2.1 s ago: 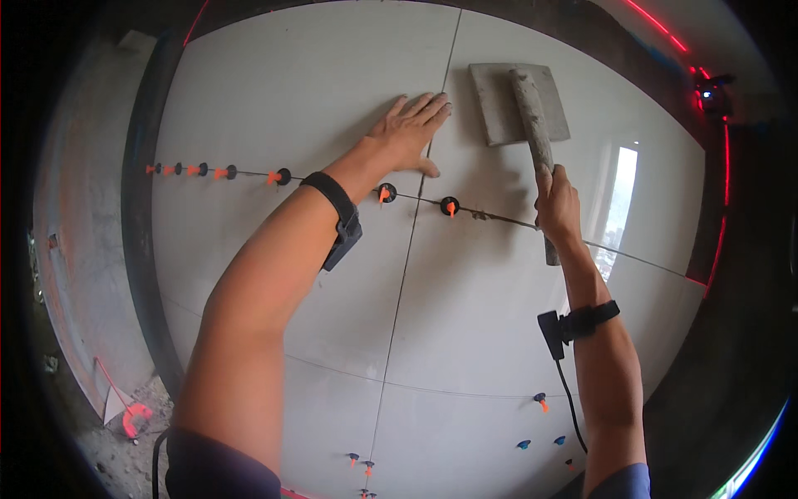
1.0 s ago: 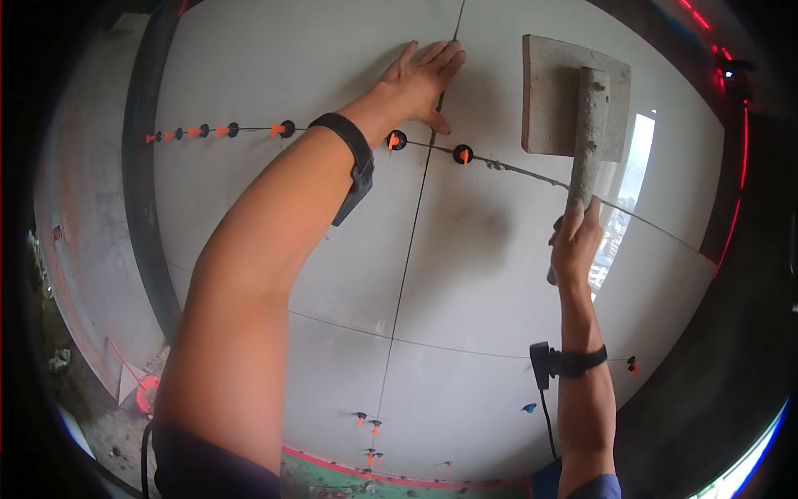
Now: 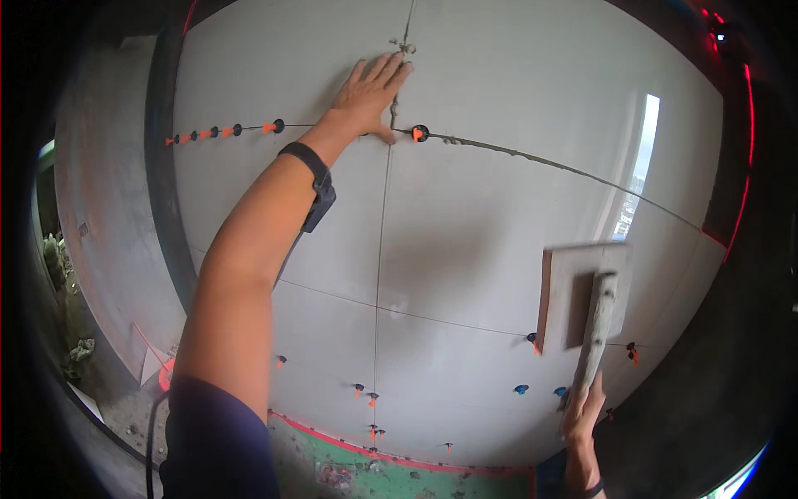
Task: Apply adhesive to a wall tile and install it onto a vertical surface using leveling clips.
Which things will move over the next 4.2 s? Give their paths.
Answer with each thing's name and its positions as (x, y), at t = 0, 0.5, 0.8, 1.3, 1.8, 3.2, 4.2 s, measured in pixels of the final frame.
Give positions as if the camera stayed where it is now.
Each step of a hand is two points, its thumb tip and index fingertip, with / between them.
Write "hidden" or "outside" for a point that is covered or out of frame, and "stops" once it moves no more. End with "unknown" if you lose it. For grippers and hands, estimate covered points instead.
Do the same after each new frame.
square tile-beating paddle with handle: (591, 309) (584, 382) (581, 374) (634, 306) (635, 199) (643, 208) (626, 207)
left hand: (386, 135)/(407, 66) (507, 139)/(535, 85) (588, 200)/(607, 146) (541, 207)/(558, 143) (556, 210)/(568, 149) (553, 208)/(570, 149) unknown
right hand: (584, 381)/(577, 384) (569, 439)/(569, 445) (565, 429)/(563, 434) (605, 370)/(608, 364) (624, 243)/(632, 243) (626, 254)/(626, 258) (616, 253)/(619, 259)

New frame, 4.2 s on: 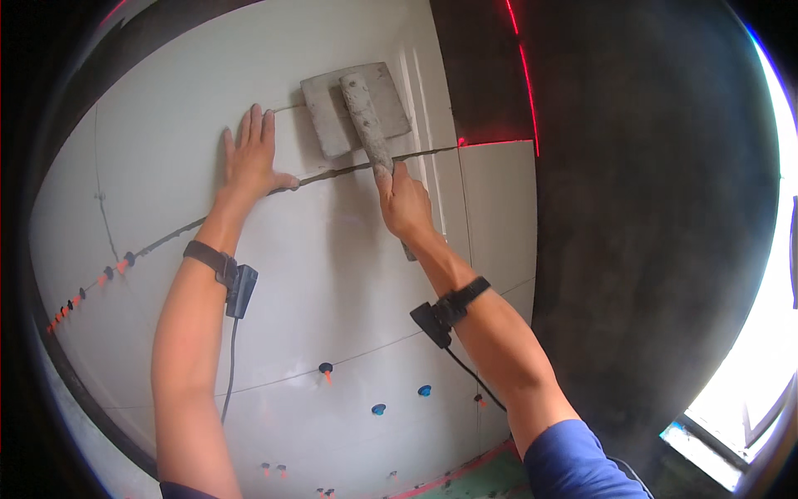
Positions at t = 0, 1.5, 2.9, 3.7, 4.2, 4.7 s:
square tile-beating paddle with handle: (362, 119) hidden hidden outside hidden hidden
right hand: (380, 173)/(395, 178) (547, 489)/(546, 491) (480, 490)/(490, 487) outside (346, 480)/(340, 471) (143, 249)/(137, 234)

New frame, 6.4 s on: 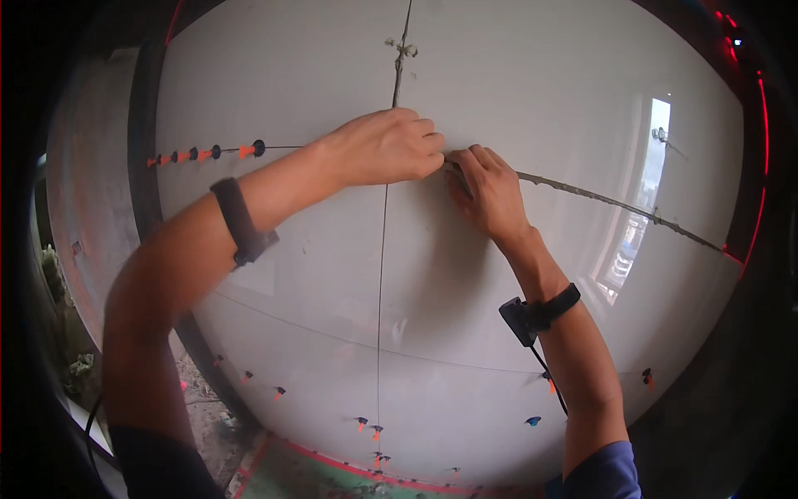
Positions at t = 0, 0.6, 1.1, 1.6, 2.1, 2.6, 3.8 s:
large white tile with mortar-coated back: (580, 94) (580, 94) (580, 94) (580, 94) (580, 94) (580, 94) (560, 77)
orange and black leveling clip: (444, 161) (386, 352) (457, 476) outside hidden hidden hidden
left hand: (413, 157)/(405, 162) (370, 358)/(370, 369) (439, 483)/(444, 486) outside outside (489, 413)/(483, 388) (612, 211)/(613, 148)
right hand: (457, 177)/(459, 164) (458, 398)/(461, 391) (470, 479)/(468, 469) outside outside (631, 361)/(639, 339) outside

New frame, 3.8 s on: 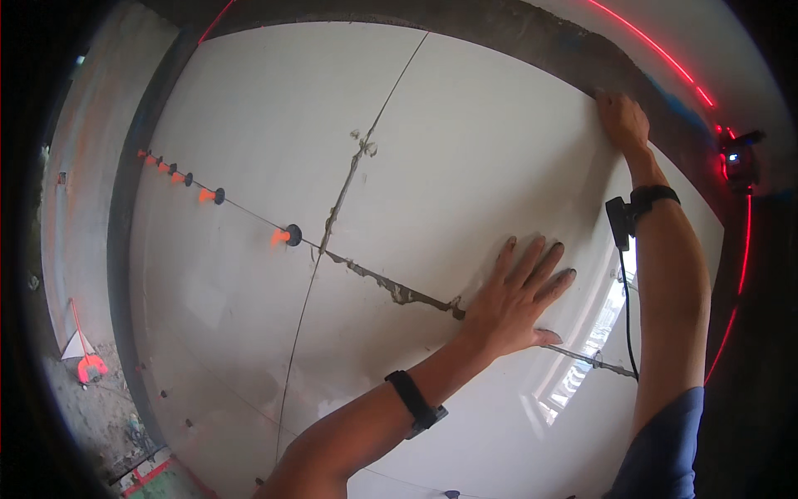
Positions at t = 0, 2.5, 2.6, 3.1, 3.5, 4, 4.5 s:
large white tile with mortar-coated back: (530, 193) (512, 436) (512, 437) (529, 467) (569, 478) hidden hidden
left hand: (557, 338)/(570, 274) (550, 429)/(539, 389) (546, 431)/(534, 393) (572, 475)/(559, 454) (648, 498)/(636, 482) unknown

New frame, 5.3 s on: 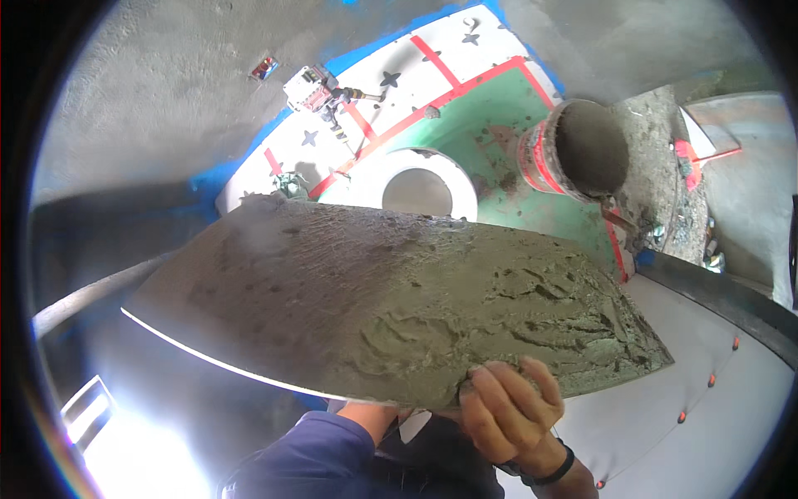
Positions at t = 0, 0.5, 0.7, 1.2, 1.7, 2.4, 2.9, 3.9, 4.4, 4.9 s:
large white tile with mortar-coated back: (393, 306) (394, 281) (391, 282) (392, 278) (401, 276) (412, 281) (430, 256) (424, 245) stops
mortar-covered steel trowel: (614, 215) (614, 215) (614, 215) (614, 215) (614, 215) (614, 215) (614, 215) (636, 221) (627, 244) (647, 113)
left hand: (460, 356)/(448, 351) (377, 308)/(379, 305) (358, 308)/(365, 304) (196, 302)/(230, 294) (259, 330)/(281, 336) (261, 325)/(282, 333) (289, 334)/(313, 336) (349, 360)/(351, 359) (366, 370)/(363, 364) (360, 368)/(361, 365)
right hand: (464, 407)/(470, 401) (431, 342)/(456, 333) (438, 346)/(452, 346) (422, 374)/(437, 377) (418, 375)/(398, 357) (590, 235)/(587, 251) (590, 166)/(587, 179) (632, 256)/(638, 253) (618, 284)/(612, 287) (679, 147)/(677, 136)

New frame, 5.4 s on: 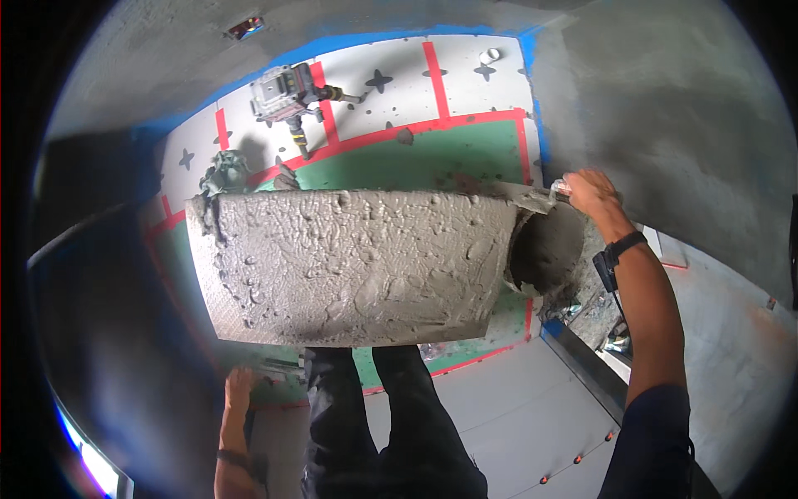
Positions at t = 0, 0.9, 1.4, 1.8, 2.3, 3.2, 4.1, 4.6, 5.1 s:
mortar-covered steel trowel: (524, 196) (269, 191) (170, 204) (153, 282) (277, 267) (112, 246) (219, 285) (286, 283) (275, 305)
left hand: (247, 373)/(248, 369) (185, 188)/(195, 196) (182, 184)/(197, 190) (156, 284)/(173, 279) (173, 255)/(183, 251) (215, 335)/(225, 334) (237, 353)/(246, 352) stops
right hand: (577, 191)/(573, 187) (378, 169)/(375, 160) (268, 172)/(269, 162) (252, 281)/(250, 268) (365, 323)/(366, 310) (176, 230)/(187, 238) (302, 296)/(311, 279) (358, 296)/(372, 286) (345, 328)/(358, 314)

